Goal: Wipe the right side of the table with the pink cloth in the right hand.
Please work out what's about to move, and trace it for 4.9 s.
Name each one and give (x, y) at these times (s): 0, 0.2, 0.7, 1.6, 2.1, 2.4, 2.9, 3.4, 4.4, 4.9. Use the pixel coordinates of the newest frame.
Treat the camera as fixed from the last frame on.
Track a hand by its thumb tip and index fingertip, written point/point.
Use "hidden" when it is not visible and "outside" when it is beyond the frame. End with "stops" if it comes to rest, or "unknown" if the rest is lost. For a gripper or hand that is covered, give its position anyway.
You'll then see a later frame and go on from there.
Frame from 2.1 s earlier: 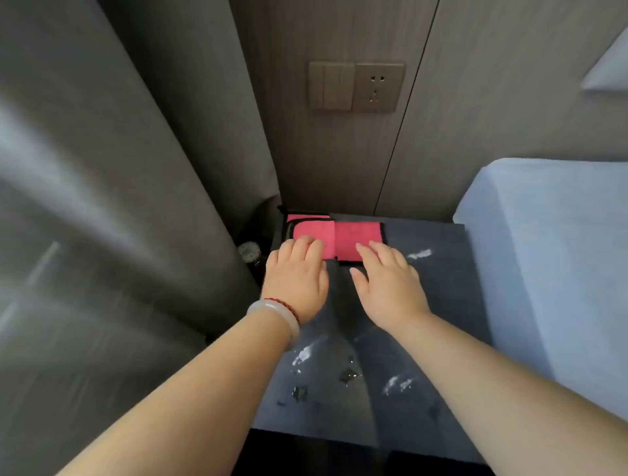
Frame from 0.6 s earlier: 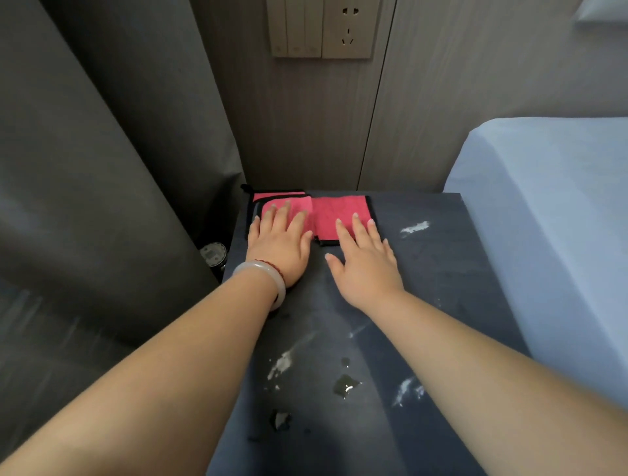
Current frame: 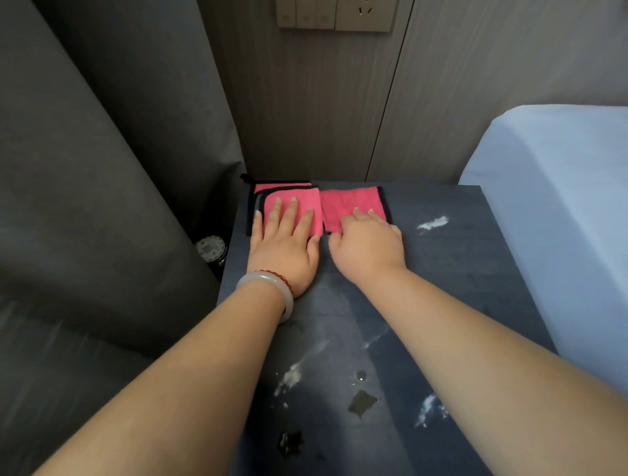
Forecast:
dark pink cloth with black trim: (353, 209) (351, 212) (371, 202) (379, 210) (422, 210) (442, 217) (428, 219) (412, 220) (399, 219) (389, 218)
left hand: (314, 232)/(307, 204) (313, 222)/(308, 204) (321, 220)/(309, 195) (320, 220)/(310, 193) (320, 220)/(311, 193) stops
right hand: (338, 229)/(345, 218) (337, 219)/(342, 196) (385, 223)/(374, 186) (368, 223)/(366, 188) (424, 229)/(420, 186) (425, 224)/(430, 195) (409, 220)/(415, 198) (382, 214)/(389, 193) (365, 213)/(373, 189) (359, 215)/(361, 189)

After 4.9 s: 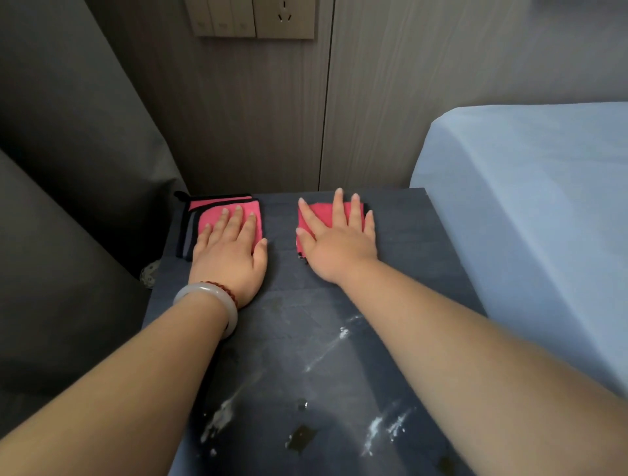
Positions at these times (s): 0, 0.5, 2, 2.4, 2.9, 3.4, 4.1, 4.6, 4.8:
dark pink cloth with black trim: (332, 227) (345, 223) (329, 225) (407, 227) (425, 233) (398, 239) (376, 240) (364, 262) (325, 307)
left hand: (263, 235)/(250, 208) (262, 236)/(249, 207) (262, 235)/(249, 208) (261, 235)/(248, 208) (261, 235)/(249, 210) (260, 234)/(250, 209) (259, 233)/(250, 209) (253, 232)/(250, 216) (254, 243)/(249, 222)
right hand: (299, 227)/(302, 198) (311, 224)/(313, 194) (307, 225)/(314, 197) (384, 226)/(394, 201) (409, 234)/(414, 209) (380, 241)/(381, 212) (355, 241)/(359, 213) (342, 262)/(342, 229) (304, 312)/(293, 274)

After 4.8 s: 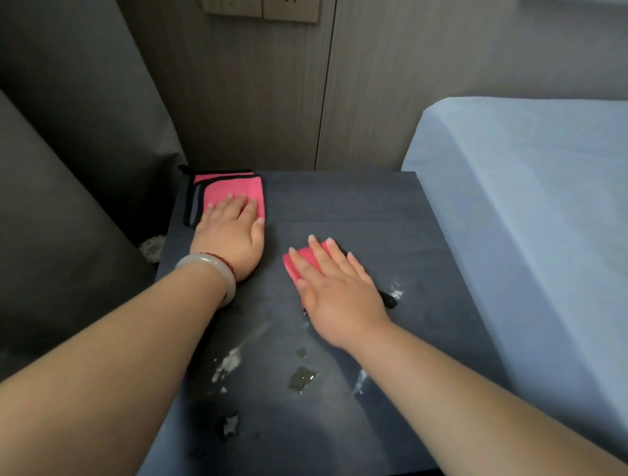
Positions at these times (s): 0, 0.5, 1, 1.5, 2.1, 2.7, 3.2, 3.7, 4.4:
dark pink cloth with black trim: (322, 272) (323, 288) (352, 294) (332, 282) (360, 288) (426, 288) (418, 319) (402, 330) (403, 345)
left hand: (257, 215)/(251, 196) (254, 262)/(250, 230) (254, 259)/(251, 229) (252, 259)/(248, 230) (253, 258)/(250, 230) (251, 262)/(248, 232) (249, 264)/(245, 235) (248, 265)/(244, 237) (305, 326)/(296, 291)
right hand: (303, 275)/(293, 243) (305, 290)/(295, 255) (339, 296)/(328, 261) (310, 282)/(306, 247) (343, 285)/(334, 252) (405, 288)/(403, 255) (396, 317)/(392, 280) (381, 330)/(378, 291) (378, 342)/(379, 299)

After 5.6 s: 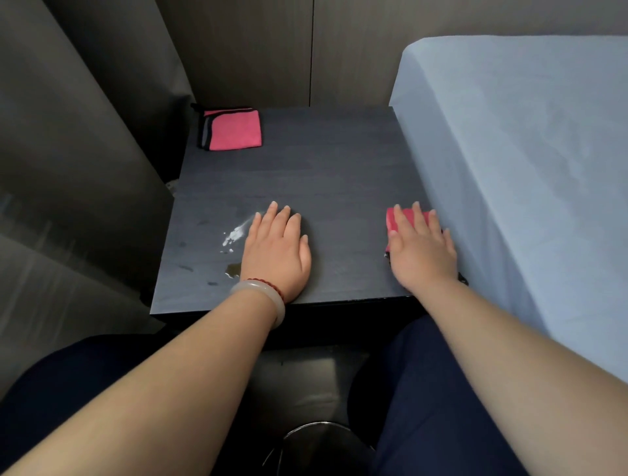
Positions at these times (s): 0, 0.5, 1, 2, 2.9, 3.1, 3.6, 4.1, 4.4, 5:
dark pink cloth with black trim: (415, 232) (412, 236) (386, 232) (321, 227) (297, 186) (297, 231) (301, 208) (291, 171) (289, 151) (283, 139)
left hand: (302, 235)/(293, 215) (300, 234)/(293, 215) (302, 234)/(295, 215) (225, 183)/(230, 164) (228, 183)/(231, 163) (239, 181)/(238, 158) (244, 160)/(241, 136) stops
right hand: (397, 232)/(400, 206) (394, 235)/(400, 208) (366, 232)/(370, 204) (301, 227)/(304, 197) (280, 185)/(284, 161) (277, 231)/(280, 201) (283, 206)/(286, 179) (273, 170)/(278, 146) (272, 150)/(275, 129) (269, 142)/(266, 120)

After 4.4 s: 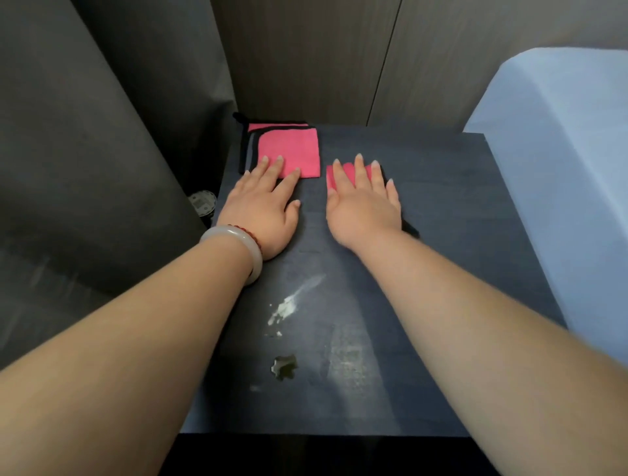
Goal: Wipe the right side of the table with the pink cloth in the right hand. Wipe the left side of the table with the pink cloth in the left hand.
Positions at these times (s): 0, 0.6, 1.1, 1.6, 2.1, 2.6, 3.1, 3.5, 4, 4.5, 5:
dark pink cloth with black trim: (355, 187) (347, 170) (354, 153) (376, 138) (378, 173) (380, 252) (381, 252) (379, 255) (390, 261) (314, 256) (262, 212)
folded bright pink cloth with black and grey edges: (283, 151) (283, 151) (283, 151) (283, 151) (283, 151) (284, 150) (353, 145) stops
left hand: (298, 197)/(295, 163) (296, 197)/(295, 163) (296, 196)/(295, 162) (296, 196)/(295, 161) (297, 196)/(296, 161) (308, 173)/(295, 142) (369, 157)/(365, 137) (302, 207)/(297, 177) (403, 264)/(392, 224) (319, 258)/(326, 223) (299, 210)/(280, 175)
right hand: (335, 186)/(339, 157) (330, 173)/(328, 144) (345, 151)/(342, 125) (358, 143)/(362, 116) (362, 175)/(360, 146) (363, 260)/(352, 225) (365, 259)/(356, 223) (362, 261)/(375, 220) (434, 251)/(421, 220) (414, 244)/(413, 215) (368, 232)/(369, 200)

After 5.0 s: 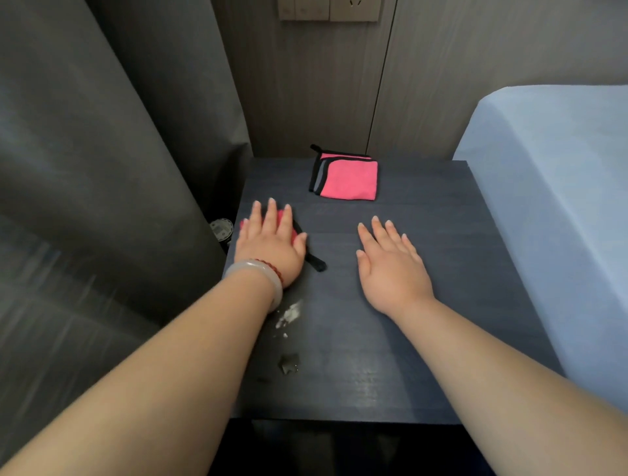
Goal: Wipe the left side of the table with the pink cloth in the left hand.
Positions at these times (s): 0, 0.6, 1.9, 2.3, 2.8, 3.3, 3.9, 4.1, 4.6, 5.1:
dark pink cloth with black trim: (272, 234) (291, 246) (272, 176) (272, 181) (278, 189) (276, 235) (275, 253) (277, 261) (261, 262) (257, 263)
left hand: (303, 231)/(287, 202) (325, 242)/(306, 209) (299, 174)/(285, 152) (298, 178)/(287, 157) (306, 187)/(295, 165) (307, 231)/(295, 200) (309, 250)/(297, 217) (313, 257)/(299, 224) (299, 258)/(283, 226) (293, 260)/(278, 227)
right hand: (362, 247)/(363, 220) (361, 247)/(362, 218) (356, 243)/(360, 213) (348, 239)/(356, 210) (348, 240)/(356, 210) (350, 239)/(355, 211) (357, 248)/(356, 221) (364, 259)/(362, 230) stops

